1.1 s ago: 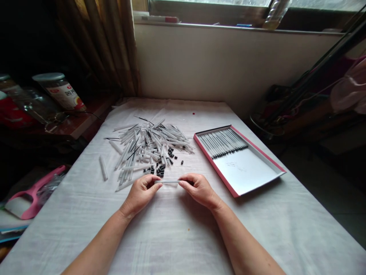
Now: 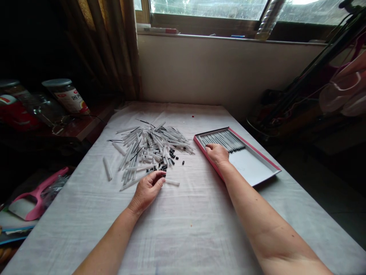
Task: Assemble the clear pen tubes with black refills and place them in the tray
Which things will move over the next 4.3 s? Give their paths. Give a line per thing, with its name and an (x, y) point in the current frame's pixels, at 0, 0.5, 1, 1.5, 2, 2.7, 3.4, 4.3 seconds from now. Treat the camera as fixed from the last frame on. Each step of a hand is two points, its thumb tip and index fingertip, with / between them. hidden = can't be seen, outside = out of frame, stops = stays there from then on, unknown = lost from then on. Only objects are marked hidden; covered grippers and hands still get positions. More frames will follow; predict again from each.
clear pen tube: hidden hidden hidden (167, 158) (165, 170) (158, 167) (161, 168) (165, 168)
black pen refill: hidden hidden hidden hidden hidden (179, 151) (196, 151) (187, 157)
left hand: (164, 180)/(165, 174) (163, 180)/(165, 176) (161, 176)/(164, 175) (160, 176)/(164, 175) (160, 178)/(162, 169) (153, 174)/(156, 168) (156, 174)/(156, 170) (156, 175)/(157, 171)
right hand: (206, 148)/(204, 148) (206, 148)/(205, 147) (175, 154)/(173, 150) (170, 153)/(168, 151) (177, 160)/(174, 159) (181, 154)/(182, 153) (211, 145)/(210, 147) (207, 144)/(207, 147)

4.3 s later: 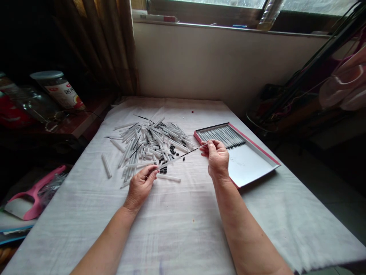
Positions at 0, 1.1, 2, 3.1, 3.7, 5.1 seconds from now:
clear pen tube: (166, 164) (170, 162) (173, 167) stops
small black end cap: hidden (188, 158) (185, 162) (186, 165) stops
right hand: (209, 139)/(209, 142) (188, 157)/(184, 155) (187, 163)/(183, 161) (186, 164)/(186, 168) (186, 167)/(185, 166) (187, 164)/(187, 166)

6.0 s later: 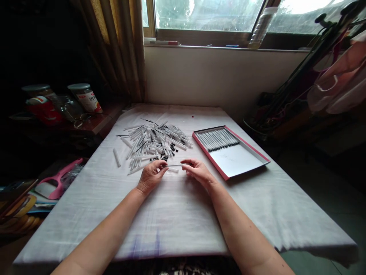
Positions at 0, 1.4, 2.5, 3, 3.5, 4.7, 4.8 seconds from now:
clear pen tube: (174, 165) (184, 158) (177, 162) (205, 134) (203, 143) (199, 137) hidden
left hand: (167, 168)/(167, 166) (168, 154)/(163, 154) (172, 158)/(170, 159) (166, 153)/(165, 153) (169, 156)/(168, 156) (167, 154)/(168, 157) (163, 153)/(166, 156)
right hand: (181, 166)/(180, 163) (193, 159)/(190, 160) (185, 164)/(183, 165) (212, 137)/(212, 139) (208, 143)/(208, 144) (201, 138)/(201, 138) (191, 139)/(190, 138)

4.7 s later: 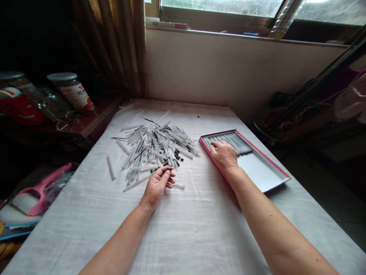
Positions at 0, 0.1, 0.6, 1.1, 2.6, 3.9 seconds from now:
clear pen tube: hidden hidden (164, 143) (164, 163) (165, 162) (173, 161)
left hand: (173, 171)/(172, 170) (168, 168)/(170, 170) (160, 163)/(164, 167) (159, 167)/(157, 159) (161, 168)/(162, 163) (167, 170)/(167, 167)
right hand: (211, 147)/(210, 145) (200, 147)/(198, 145) (167, 146)/(169, 149) (174, 160)/(175, 165) (209, 134)/(207, 136) (184, 161)/(182, 161)

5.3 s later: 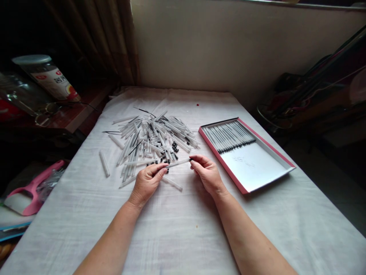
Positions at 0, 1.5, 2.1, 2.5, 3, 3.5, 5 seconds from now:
clear pen tube: (178, 163) (178, 166) (179, 164) (179, 164) (180, 165) (179, 165) (193, 159)
left hand: (165, 170)/(168, 166) (166, 170)/(167, 166) (166, 168)/(165, 166) (166, 168)/(165, 166) (166, 169)/(165, 166) (165, 169)/(165, 167) (168, 161)/(170, 158)
right hand: (190, 162)/(189, 158) (191, 164)/(190, 164) (195, 162)/(193, 161) (194, 162)/(194, 163) (195, 160)/(195, 167) (193, 162)/(194, 167) (209, 154)/(207, 157)

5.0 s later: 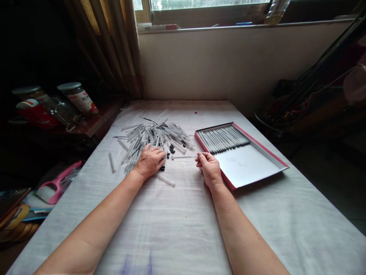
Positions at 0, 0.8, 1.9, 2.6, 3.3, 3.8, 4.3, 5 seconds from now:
clear pen tube: (185, 157) (175, 160) (168, 171) (208, 136) (204, 140) stops
clear pen tube: hidden (178, 147) (178, 147) (178, 147) (178, 147) (178, 147) (177, 148) (161, 161)
left hand: (164, 160)/(166, 158) (157, 166)/(158, 164) (161, 173)/(162, 173) (160, 170)/(161, 167) (161, 171)/(162, 169) (157, 168)/(160, 168) (154, 166)/(158, 167) (153, 170)/(155, 164)
right hand: (198, 152)/(198, 156) (193, 154)/(193, 158) (178, 173)/(175, 174) (216, 141)/(216, 144) (209, 142)/(207, 140) (208, 138)/(207, 137) (181, 152)/(183, 153) (168, 149)/(167, 151)

